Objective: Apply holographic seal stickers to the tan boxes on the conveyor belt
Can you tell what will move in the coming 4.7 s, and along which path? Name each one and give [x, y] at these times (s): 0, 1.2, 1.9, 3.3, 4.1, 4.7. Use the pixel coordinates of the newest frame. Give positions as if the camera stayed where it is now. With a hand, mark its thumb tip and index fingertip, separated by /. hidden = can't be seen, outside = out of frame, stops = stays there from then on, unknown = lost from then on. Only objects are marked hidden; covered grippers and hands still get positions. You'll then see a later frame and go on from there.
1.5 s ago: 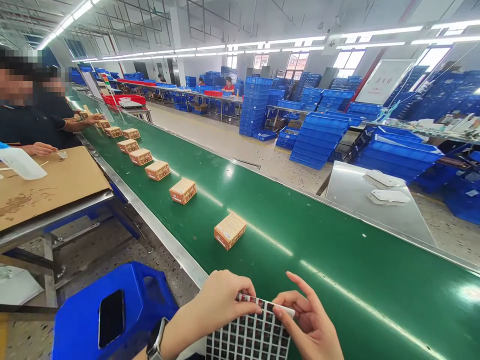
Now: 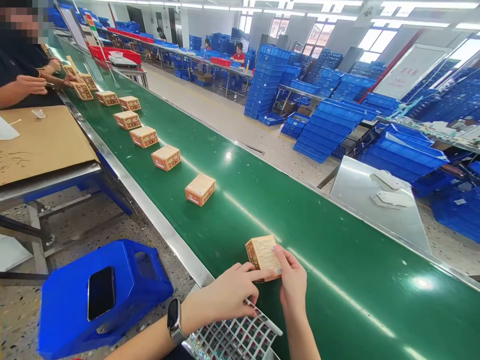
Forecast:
holographic sticker sheet: [234, 338] [236, 331] [220, 299] [240, 318] [233, 314] [222, 294]
left hand: [255, 321]/[249, 314] [256, 296]/[252, 295] [230, 261]/[225, 262] [254, 287]/[248, 286] [242, 273]/[239, 276] [229, 257]/[227, 257]
right hand: [277, 248]/[275, 248] [271, 296]/[266, 287] [272, 241]/[269, 236] [281, 236]/[281, 233] [260, 281]/[252, 280] [253, 216]/[250, 217]

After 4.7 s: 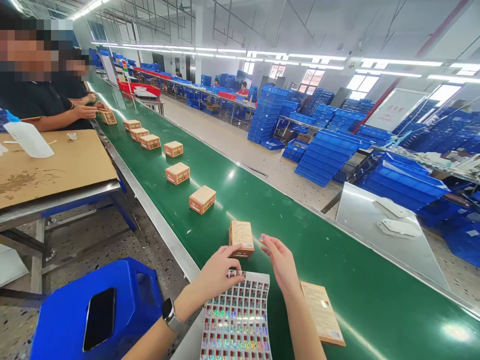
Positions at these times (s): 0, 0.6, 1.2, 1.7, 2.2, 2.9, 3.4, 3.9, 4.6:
holographic sticker sheet: [236, 320] [240, 332] [252, 338] [254, 340] [249, 322] [247, 325] [253, 335] [260, 333] [250, 327]
left hand: [242, 279]/[240, 279] [252, 295]/[252, 296] [261, 304]/[259, 303] [256, 294]/[254, 300] [243, 274]/[241, 280] [251, 284]/[248, 288] [263, 298]/[260, 302] [258, 288]/[257, 296] [253, 290]/[249, 302]
right hand: [266, 237]/[263, 238] [263, 240]/[263, 242] [285, 249]/[288, 246] [273, 302]/[268, 288] [271, 291]/[270, 292] [257, 236]/[256, 239] [266, 244]/[271, 246] [272, 282]/[268, 275] [270, 292]/[265, 292]

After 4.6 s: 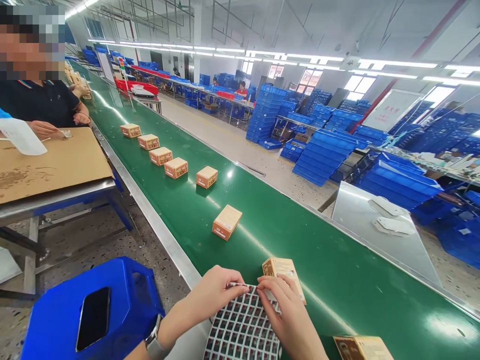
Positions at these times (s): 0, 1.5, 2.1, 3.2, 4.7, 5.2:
holographic sticker sheet: [244, 326] [253, 319] [261, 335] [276, 346] outside outside
tan printed box: [207, 177] [207, 177] [207, 177] [207, 177] [207, 177] [296, 299]
left hand: [248, 289]/[243, 301] [245, 281]/[238, 285] [252, 299]/[249, 304] [263, 327]/[258, 329] [258, 313]/[254, 321] [271, 336]/[265, 344]
right hand: [264, 291]/[259, 290] [270, 237]/[266, 239] [281, 249]/[279, 252] [280, 230]/[286, 221] [292, 310]/[291, 312] [302, 288]/[297, 291]

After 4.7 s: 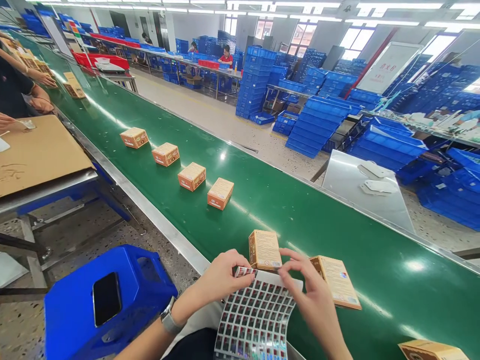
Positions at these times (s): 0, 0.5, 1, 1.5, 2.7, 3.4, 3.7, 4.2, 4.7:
holographic sticker sheet: [255, 315] [265, 327] [275, 337] [262, 314] [259, 314] [267, 321] [277, 327] [263, 322] [261, 314]
tan printed box: [264, 250] [280, 261] [294, 272] [432, 354] stops
tan printed box: [220, 194] [220, 194] [220, 194] [247, 215] [278, 242] [299, 256] outside stops
left hand: [251, 277]/[249, 283] [264, 292]/[259, 299] [277, 309]/[271, 315] [246, 281]/[241, 276] [257, 273]/[255, 276] [279, 291]/[271, 287] [288, 292]/[275, 295] [272, 274]/[256, 283] [268, 264]/[255, 278]
right hand: [281, 270]/[281, 271] [291, 251]/[287, 254] [306, 259]/[314, 257] [249, 222]/[253, 188] [299, 246]/[294, 244] [302, 251]/[303, 257] [320, 254]/[326, 252] [282, 275]/[277, 274] [279, 272]/[272, 272]

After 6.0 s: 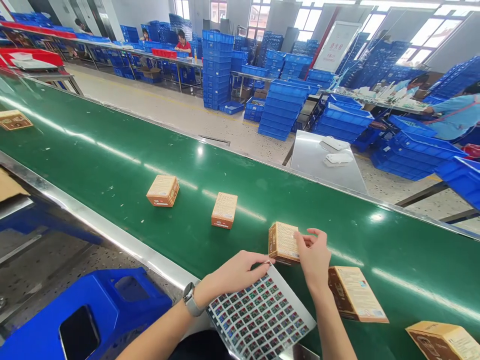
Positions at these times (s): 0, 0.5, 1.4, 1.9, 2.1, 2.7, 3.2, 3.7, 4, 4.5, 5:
holographic sticker sheet: [259, 315] [240, 317] [238, 317] [252, 305] [256, 303] [267, 313] [244, 309] [251, 315] [243, 328] [237, 317] [242, 320]
left hand: [271, 265]/[266, 280] [248, 267]/[238, 286] [246, 272]/[243, 283] [262, 261]/[261, 269] [268, 262]/[265, 269] [280, 268]/[274, 275] [217, 251]/[219, 244] [260, 288]/[260, 293] [257, 289]/[254, 298] [254, 274]/[252, 282] [269, 282]/[267, 289]
right hand: [298, 230]/[307, 229] [254, 266]/[251, 268] [254, 265]/[249, 265] [290, 227]/[286, 228] [288, 226]/[287, 229] [304, 229]/[311, 228] [278, 280]/[274, 264] [275, 291]/[271, 299] [278, 289]/[271, 281] [284, 267]/[282, 268] [290, 235]/[285, 237]

